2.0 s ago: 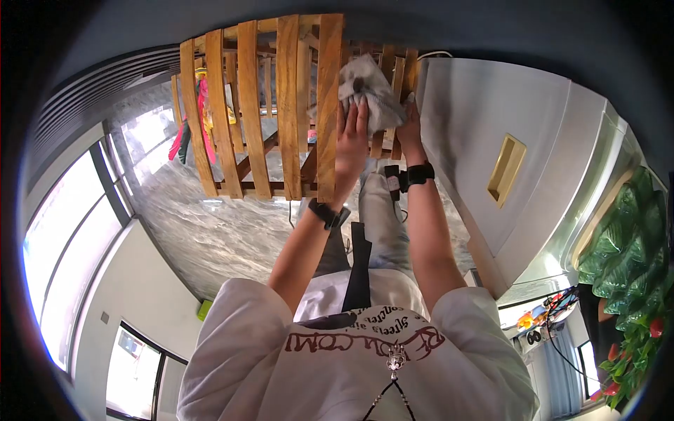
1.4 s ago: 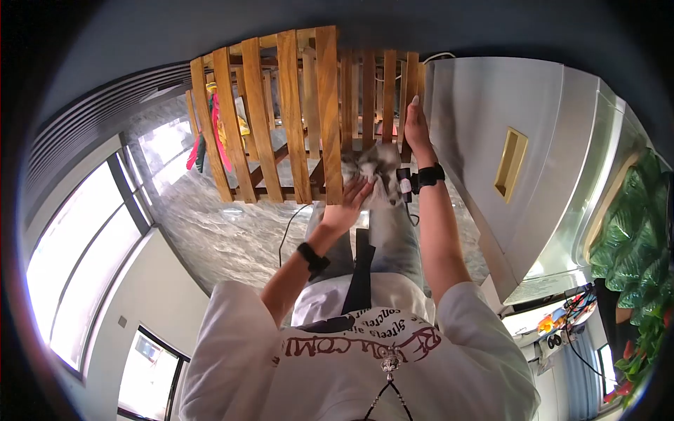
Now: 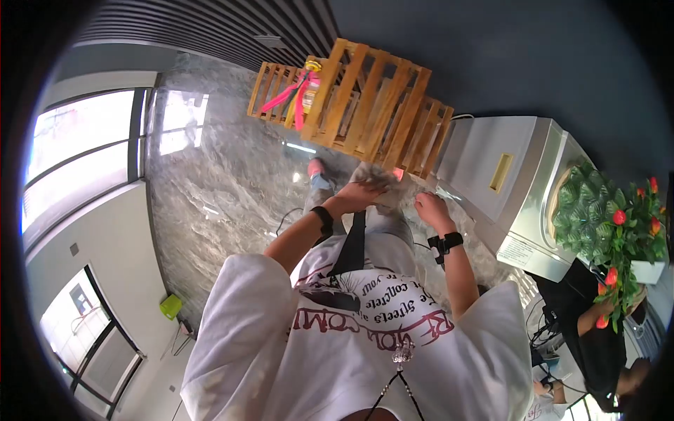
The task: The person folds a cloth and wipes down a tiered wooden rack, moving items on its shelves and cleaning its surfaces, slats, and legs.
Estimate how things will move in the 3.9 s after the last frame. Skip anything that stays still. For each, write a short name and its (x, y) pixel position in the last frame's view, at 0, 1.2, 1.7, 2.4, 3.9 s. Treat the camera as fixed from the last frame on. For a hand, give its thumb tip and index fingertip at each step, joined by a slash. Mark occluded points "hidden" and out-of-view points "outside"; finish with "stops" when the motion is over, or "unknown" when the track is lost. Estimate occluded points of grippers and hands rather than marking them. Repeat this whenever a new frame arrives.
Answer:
grey cleaning cloth: (376, 179) (217, 146) (214, 118) (294, 102) (299, 118)
left hand: (373, 196)/(390, 183) (212, 152)/(215, 156) (209, 118)/(209, 121) (281, 106)/(289, 102) (291, 120)/(301, 118)
right hand: (415, 201)/(417, 196) (309, 141)/(313, 143) (302, 160)/(308, 159) (303, 139)/(304, 137) (314, 125)/(311, 133)

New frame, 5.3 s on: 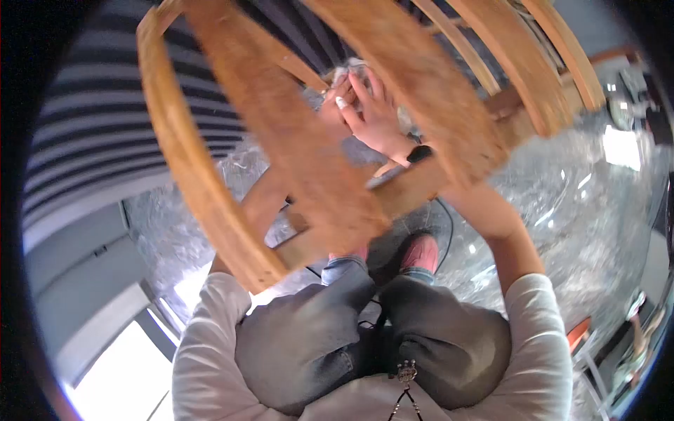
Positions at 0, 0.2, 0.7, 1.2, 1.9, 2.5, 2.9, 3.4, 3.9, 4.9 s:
grey cleaning cloth: (353, 76) (341, 111) (361, 94) (361, 75) (355, 104) (385, 150) (404, 183) (411, 222) (418, 214) (367, 142)
left hand: (353, 103)/(357, 86) (332, 110)/(333, 97) (309, 74)/(308, 65) (291, 85)/(303, 87) (307, 65)/(303, 68) (308, 67)/(303, 74) (307, 65)/(306, 71) (335, 110)/(327, 95) (344, 133)/(338, 116) (355, 153)/(350, 136)
right hand: (345, 105)/(349, 74) (337, 110)/(344, 81) (356, 99)/(352, 69) (349, 85)/(335, 66) (346, 111)/(354, 94) (388, 158)/(394, 134) (412, 199)/(395, 174) (421, 217)/(420, 192) (419, 229)/(408, 140) (380, 173)/(379, 153)

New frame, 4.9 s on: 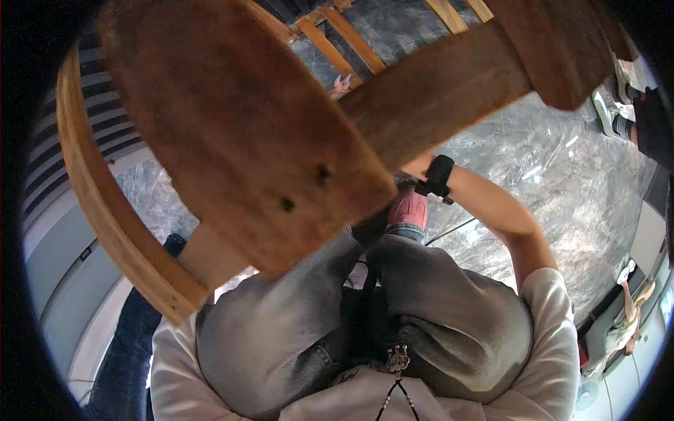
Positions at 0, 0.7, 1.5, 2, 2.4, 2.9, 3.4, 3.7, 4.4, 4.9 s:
grey cleaning cloth: (341, 86) (366, 141) (510, 92) (460, 65) (533, 71) (437, 147) (423, 107) (427, 74) (409, 73) (415, 82)
left hand: (330, 102)/(324, 84) (326, 132)/(320, 114) (462, 155)/(450, 113) (437, 109)/(434, 65) (464, 112)/(454, 47) (429, 180)/(439, 165) (416, 158)/(407, 114) (420, 111)/(417, 73) (410, 111)/(407, 71) (413, 119)/(409, 81)
right hand: (358, 120)/(357, 99) (383, 125)/(373, 105) (619, 157)/(619, 71) (519, 58)/(497, 25) (595, 91)/(561, 47) (458, 146)/(474, 112) (476, 122)/(476, 98) (465, 78)/(453, 63) (433, 80)/(430, 64) (443, 79)/(432, 66)

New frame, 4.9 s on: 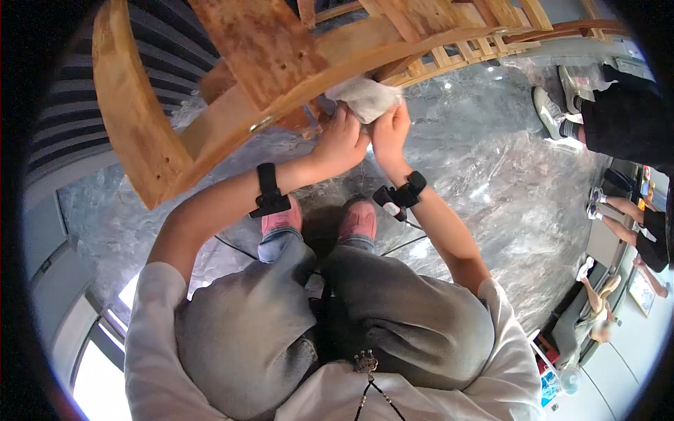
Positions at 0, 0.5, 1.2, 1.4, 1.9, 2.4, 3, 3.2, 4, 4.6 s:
grey cleaning cloth: (364, 99) (367, 111) (418, 78) (414, 82) (484, 69) (470, 52) outside outside (478, 46) (475, 51)
left hand: (361, 133)/(359, 98) (357, 149)/(353, 113) (408, 143)/(419, 96) (392, 154)/(413, 108) (406, 160)/(442, 116) (416, 118)/(458, 86) (399, 112)/(432, 92) (399, 113)/(428, 91) (393, 113)/(414, 96) (393, 128)/(409, 101)
right hand: (390, 96)/(381, 85) (388, 122)/(387, 107) (436, 52)/(442, 32) (423, 56)/(434, 33) (518, 43)/(514, 34) (419, 38)/(438, 25) (462, 25)/(473, 17) (454, 31)/(467, 23) (421, 10)/outside (451, 52)/(472, 34)

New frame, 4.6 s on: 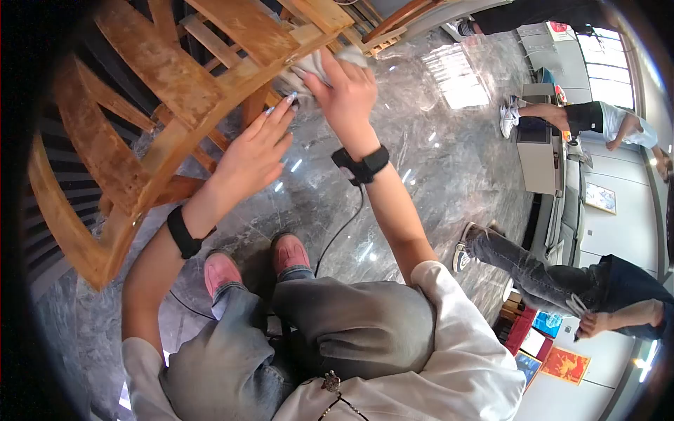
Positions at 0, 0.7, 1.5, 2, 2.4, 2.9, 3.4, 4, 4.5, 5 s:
grey cleaning cloth: (329, 65) (279, 139) (320, 126) (279, 164) (274, 150) (270, 162) (255, 198) (249, 186) (358, 190) (359, 181)
left hand: (280, 163)/(286, 134) (242, 211)/(252, 185) (236, 195)/(239, 166) (223, 179)/(218, 160) (213, 184)/(214, 166) (202, 195)/(201, 179) (193, 227)/(187, 216) (287, 215)/(276, 206) (342, 141)/(328, 118) (337, 158)/(325, 139)
right hand: (308, 75)/(321, 51) (280, 128)/(292, 113) (305, 107)/(301, 95) (269, 143)/(261, 131) (273, 132)/(269, 118) (267, 148)/(261, 133) (250, 184)/(244, 173) (266, 202)/(252, 179) (373, 176)/(374, 165) (376, 167)/(377, 156)

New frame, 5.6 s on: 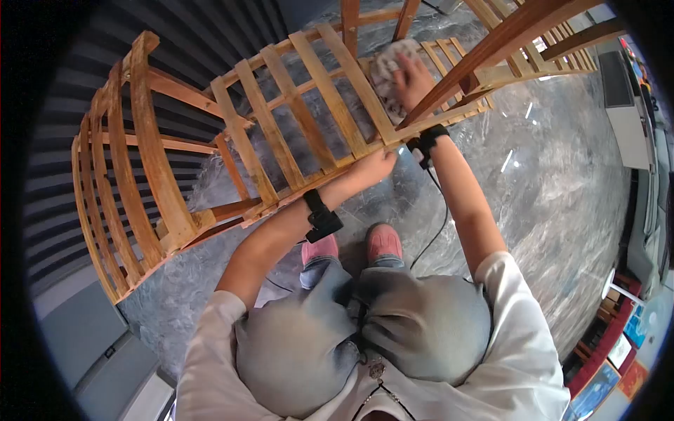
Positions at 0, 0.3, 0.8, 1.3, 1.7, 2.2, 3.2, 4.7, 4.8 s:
grey cleaning cloth: (394, 72) (384, 64) (398, 85) (371, 64) (386, 78) (403, 107) (519, 130) (454, 105) (456, 105)
left hand: (391, 153)/(390, 134) (374, 152)/(370, 128) (370, 161)/(366, 134) (369, 158)/(364, 132) (369, 161)/(363, 138) (371, 161)/(367, 132) (368, 177)/(376, 160) (424, 161)/(425, 133) (427, 163)/(426, 134)
right hand: (395, 68)/(402, 51) (378, 84)/(382, 59) (400, 119)/(392, 100) (372, 65)/(364, 50) (384, 94)/(378, 79) (412, 145)/(408, 131) (519, 139)/(527, 127) (418, 87)/(427, 65) (420, 87)/(429, 64)

